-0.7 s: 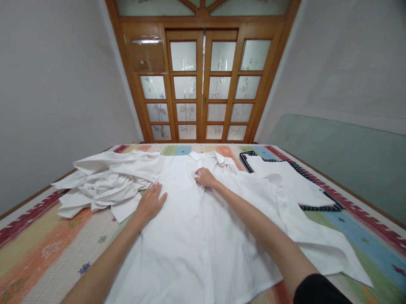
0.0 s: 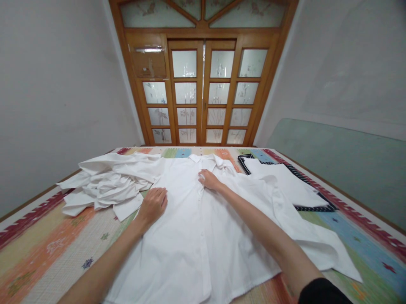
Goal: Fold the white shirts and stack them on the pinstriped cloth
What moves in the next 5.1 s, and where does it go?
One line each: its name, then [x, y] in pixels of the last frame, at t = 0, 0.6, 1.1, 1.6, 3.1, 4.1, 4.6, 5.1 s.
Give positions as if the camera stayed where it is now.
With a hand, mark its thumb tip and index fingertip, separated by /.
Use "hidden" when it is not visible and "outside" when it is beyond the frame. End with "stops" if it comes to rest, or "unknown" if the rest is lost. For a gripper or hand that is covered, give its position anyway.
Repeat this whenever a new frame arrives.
white long-sleeved button-up shirt: [204, 216] [206, 214] [206, 216] [207, 214] [204, 207] [208, 208] stops
left hand: [166, 196]/[169, 195] [202, 240]/[199, 243] [205, 244]/[201, 247] [202, 249]/[199, 257] [205, 267]/[212, 247] [207, 269]/[214, 245] unknown
right hand: [200, 180]/[198, 175] [201, 186]/[199, 182] [202, 185]/[199, 180] [205, 185]/[200, 178] [198, 166]/[198, 165] [220, 167]/[220, 165] [221, 163]/[223, 161] [222, 166]/[222, 162]

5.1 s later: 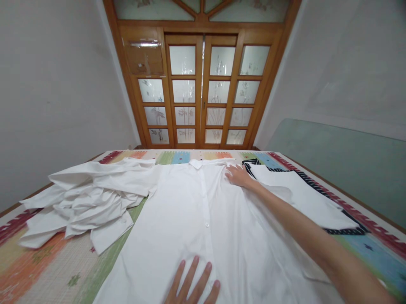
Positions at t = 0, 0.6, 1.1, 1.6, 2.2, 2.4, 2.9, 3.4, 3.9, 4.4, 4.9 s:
white long-sleeved button-up shirt: [209, 221] [215, 229] [223, 244] [238, 289] [218, 239] [217, 235] [206, 226] [207, 229] [206, 224] [204, 220] [205, 216]
left hand: outside/[218, 285] [214, 293]/[215, 254] outside [254, 299]/outside [234, 194]/[222, 189] [227, 190]/[219, 182] [206, 193]/[206, 189] [208, 195]/[205, 188] [204, 198]/[204, 186] stops
right hand: [226, 174]/[226, 169] [323, 276]/[309, 237] [368, 235]/[361, 245] outside outside outside [313, 245]/[312, 241] [328, 217]/[346, 234] [364, 186]/[365, 191] [232, 172]/[229, 172] [206, 175]/[201, 171]

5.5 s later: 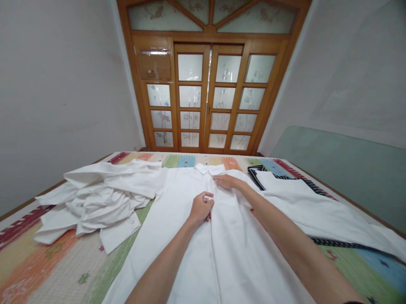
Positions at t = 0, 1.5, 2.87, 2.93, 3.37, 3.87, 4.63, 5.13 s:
white long-sleeved button-up shirt: [211, 225] [212, 221] [217, 231] [217, 232] [210, 235] [212, 240] [214, 252] [211, 248]
left hand: [213, 202]/[214, 197] [213, 203]/[215, 199] [226, 205]/[225, 197] [227, 208]/[226, 198] [213, 207]/[209, 202] [222, 241]/[212, 220] outside/[216, 244] outside/[212, 294]

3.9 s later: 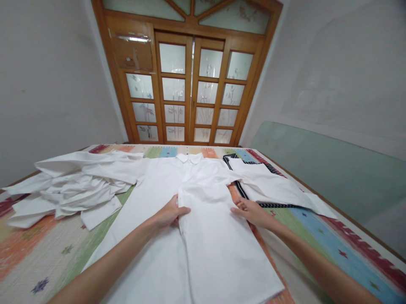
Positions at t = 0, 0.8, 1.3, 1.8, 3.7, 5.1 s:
left hand: [192, 210]/[187, 197] [200, 261]/[187, 213] [182, 273]/[182, 248] [184, 221]/[187, 217] [199, 287]/[210, 265] [174, 212]/[170, 196]
right hand: [232, 211]/[234, 209] [265, 261]/[256, 227] [262, 248]/[255, 238] [203, 179]/[199, 180] [189, 174]/[187, 171] [238, 175]/[241, 174]

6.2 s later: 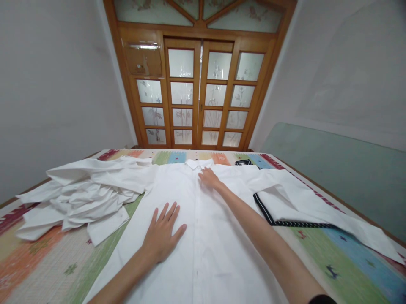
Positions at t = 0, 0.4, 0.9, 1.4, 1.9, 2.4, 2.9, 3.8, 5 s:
white long-sleeved button-up shirt: [196, 220] [196, 218] [194, 216] stops
left hand: [184, 227]/[180, 208] [175, 219]/[164, 203] [177, 181]/[173, 178] [196, 171]/[197, 168] [194, 172]/[198, 166] [197, 168]/[197, 168] stops
right hand: [200, 175]/[200, 174] [196, 174]/[198, 176] [199, 174]/[199, 174] [201, 173]/[200, 173] [198, 168]/[201, 170] [202, 166]/[201, 167] stops

